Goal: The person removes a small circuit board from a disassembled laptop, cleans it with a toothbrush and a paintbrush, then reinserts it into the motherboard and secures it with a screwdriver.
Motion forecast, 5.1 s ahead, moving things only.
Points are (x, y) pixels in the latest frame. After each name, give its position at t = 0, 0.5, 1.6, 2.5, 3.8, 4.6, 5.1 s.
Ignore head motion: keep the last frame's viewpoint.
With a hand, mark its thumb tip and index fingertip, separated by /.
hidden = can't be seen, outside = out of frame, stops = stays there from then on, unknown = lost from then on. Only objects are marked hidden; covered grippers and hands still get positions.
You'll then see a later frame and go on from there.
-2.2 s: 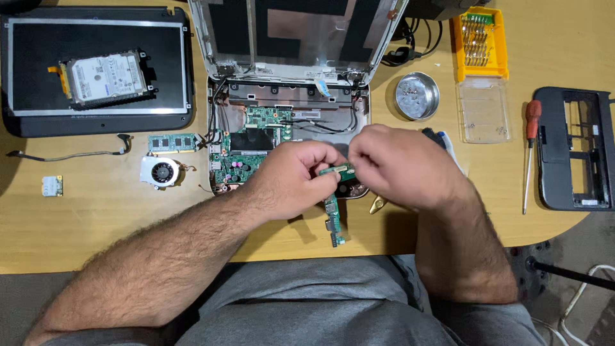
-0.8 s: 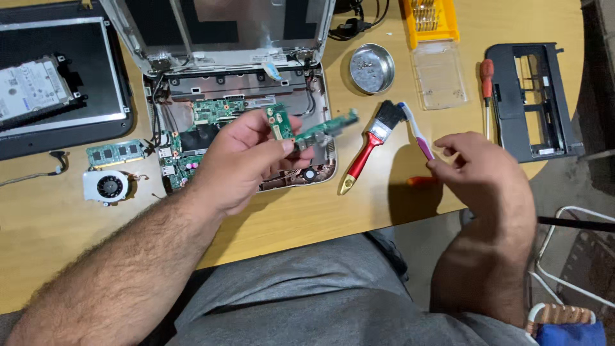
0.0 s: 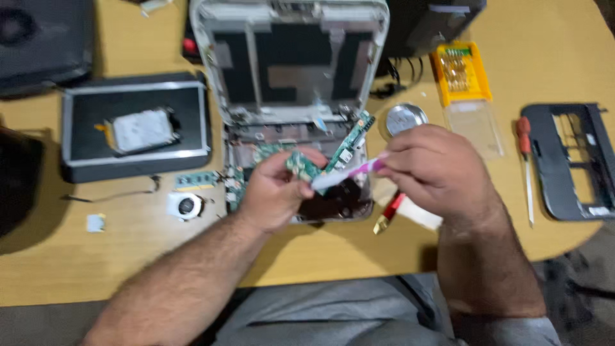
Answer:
green L-shaped circuit board: (332, 165) (324, 150) (327, 147) (336, 162) (328, 162) (329, 156) (494, 216)
pink and white toothbrush: (365, 168) (349, 177) (355, 171) (369, 180) (382, 176) (364, 179) (533, 197)
left hand: (315, 189)/(319, 161) (329, 196)/(317, 162) (326, 189)/(317, 162) (333, 213)/(325, 175) (329, 211)/(317, 176) (324, 197)/(314, 170) (473, 230)/(479, 208)
right hand: (379, 172)/(380, 162) (356, 186)/(357, 186) (368, 177)/(373, 178) (380, 187)/(383, 178) (395, 179)/(394, 179) (373, 180)/(377, 177) (516, 195)/(509, 189)

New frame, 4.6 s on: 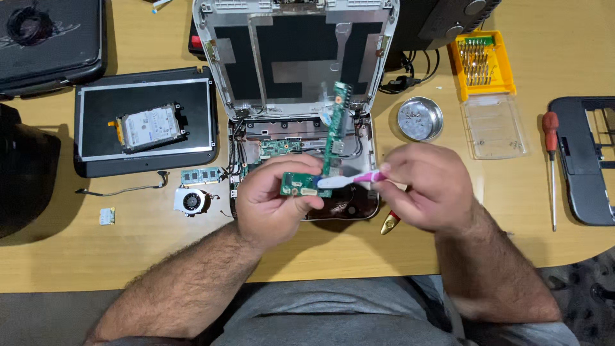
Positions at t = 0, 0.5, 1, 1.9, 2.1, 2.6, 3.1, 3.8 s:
green L-shaped circuit board: (330, 154) (508, 220) (525, 223) (320, 188) (311, 177) (339, 201) (356, 171) (340, 152)
pink and white toothbrush: (368, 178) (557, 199) (506, 187) (404, 164) (419, 147) (411, 200) (428, 156) (374, 166)
left hand: (324, 197)/(314, 168) (485, 234)/(493, 211) (498, 238)/(511, 227) (280, 191)/(301, 186) (265, 179)/(293, 175) (309, 200)/(324, 186) (331, 182)/(349, 180) (331, 185)/(340, 172)
right hand: (378, 179)/(383, 175) (537, 196)/(530, 189) unknown

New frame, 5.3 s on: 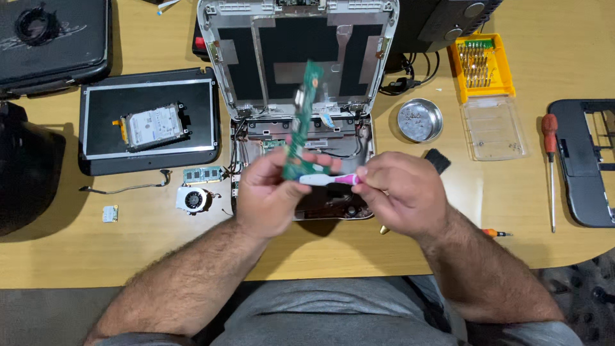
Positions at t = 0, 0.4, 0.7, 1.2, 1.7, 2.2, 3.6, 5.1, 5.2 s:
green L-shaped circuit board: (299, 137) (325, 145) (322, 141) (315, 142) (333, 152) (334, 156) (288, 186) (289, 186) (314, 190)
pink and white toothbrush: (348, 179) (360, 167) (362, 165) (362, 167) (369, 168) (392, 149) (383, 156) (476, 134) (532, 130)
left hand: (314, 186)/(315, 161) (328, 184)/(327, 168) (322, 182)/(321, 164) (321, 188)/(318, 163) (327, 199)/(336, 174) (322, 194)/(334, 175) (268, 220)/(286, 206) (280, 222)/(297, 211) (293, 216)/(304, 212)
right hand: (356, 180)/(361, 186) (357, 172)/(365, 179) (359, 177)/(370, 182) (357, 179)/(365, 187) (369, 169)/(376, 175) (379, 159)/(383, 164) (377, 158)/(385, 156) (454, 140)/(464, 135) (511, 139)/(527, 131)

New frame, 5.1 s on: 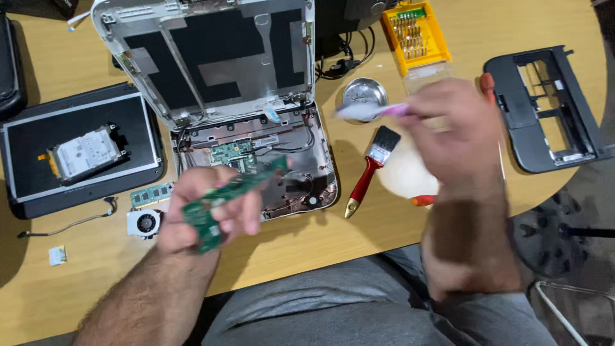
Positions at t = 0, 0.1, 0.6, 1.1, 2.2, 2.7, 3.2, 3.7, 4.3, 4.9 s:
green L-shaped circuit board: (226, 195) (255, 194) (283, 189) (290, 178) (281, 153) (286, 151) (294, 156) (288, 159) (290, 170) (291, 167)
pink and white toothbrush: (394, 111) (454, 96) (490, 130) (472, 139) stops
red-handled paintbrush: (372, 168) (372, 168) (372, 168) (372, 168) (385, 169) (341, 181) (345, 192) (351, 195) (353, 174) (365, 177)
left hand: (223, 234)/(239, 218) (236, 225)/(249, 218) (277, 221)/(274, 208) (284, 213)/(289, 200) (283, 187)/(287, 171) (279, 192)/(286, 179) (288, 194)/(290, 183) (288, 191)/(290, 178) (282, 204)/(288, 191) (290, 203)/(290, 190)
right hand: (393, 117)/(401, 110) (446, 105)/(459, 95) (500, 142)/(498, 136) (409, 168)/(399, 163) (377, 179)/(394, 185) (368, 198)/(375, 184) (366, 214)/(374, 207) (373, 212)/(378, 204) (369, 187)/(386, 175) (385, 189)/(399, 172)

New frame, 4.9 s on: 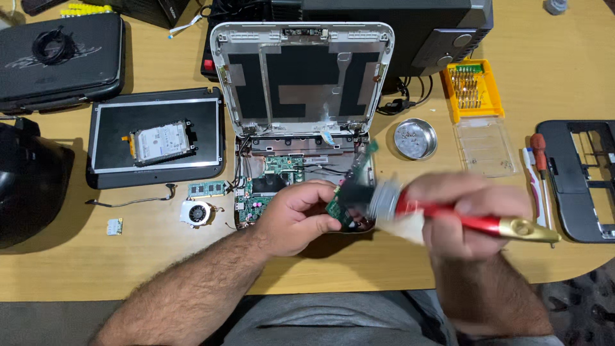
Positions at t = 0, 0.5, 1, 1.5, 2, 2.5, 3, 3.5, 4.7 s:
green L-shaped circuit board: (347, 188) (349, 191) (345, 184) (358, 210) (366, 243) (361, 246) (363, 241) (351, 201) (346, 199)
red-handled paintbrush: (432, 210) (442, 196) (430, 208) (470, 152) (404, 190) (399, 194) (405, 186) (445, 171) (419, 238)
left hand: (339, 221)/(342, 209) (342, 223)/(345, 207) (341, 220)/(340, 204) (346, 246)/(353, 229) (338, 277)/(369, 261) (344, 261)/(363, 255) (348, 264)/(371, 250) (346, 227)/(365, 197) (332, 217)/(358, 195)
right hand: (448, 225)/(462, 212) (454, 203)/(477, 197) (448, 222)/(467, 211) (478, 181)/(487, 175) (396, 217)/(407, 208) (387, 223)/(398, 219) (400, 221)/(407, 208) (453, 204)/(466, 191) (452, 257)/(445, 247)

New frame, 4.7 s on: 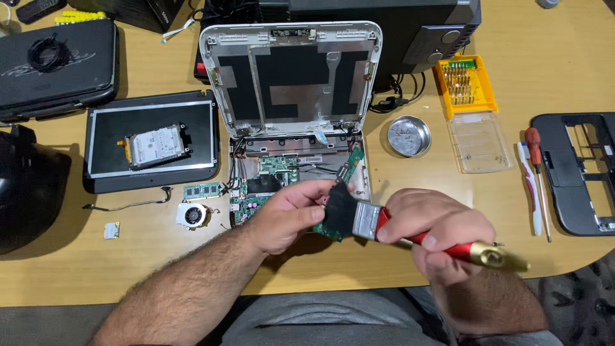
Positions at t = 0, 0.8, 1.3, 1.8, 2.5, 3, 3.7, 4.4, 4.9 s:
green L-shaped circuit board: (338, 197) (339, 197) (342, 195) (339, 219) (338, 201) (340, 209) (341, 209) (337, 204) (341, 209)
red-handled paintbrush: (408, 233) (410, 235) (400, 258) (441, 211) (408, 241) (433, 212) (440, 196) (453, 204) (440, 241)
left hand: (324, 215)/(351, 192) (328, 222)/(350, 195) (330, 223)/(350, 194) (333, 235)/(355, 212) (327, 228)/(349, 199) (331, 233)/(353, 207) (329, 237)/(356, 212) (320, 226)/(351, 195) (326, 230)/(353, 204)
right hand: (440, 251)/(434, 241) (436, 251)/(431, 243) (422, 267)/(416, 262) (471, 236)/(461, 231) (440, 263)/(430, 253) (466, 241)/(464, 222) (455, 230)/(459, 217) (483, 248)/(475, 235) (472, 266)/(463, 251)

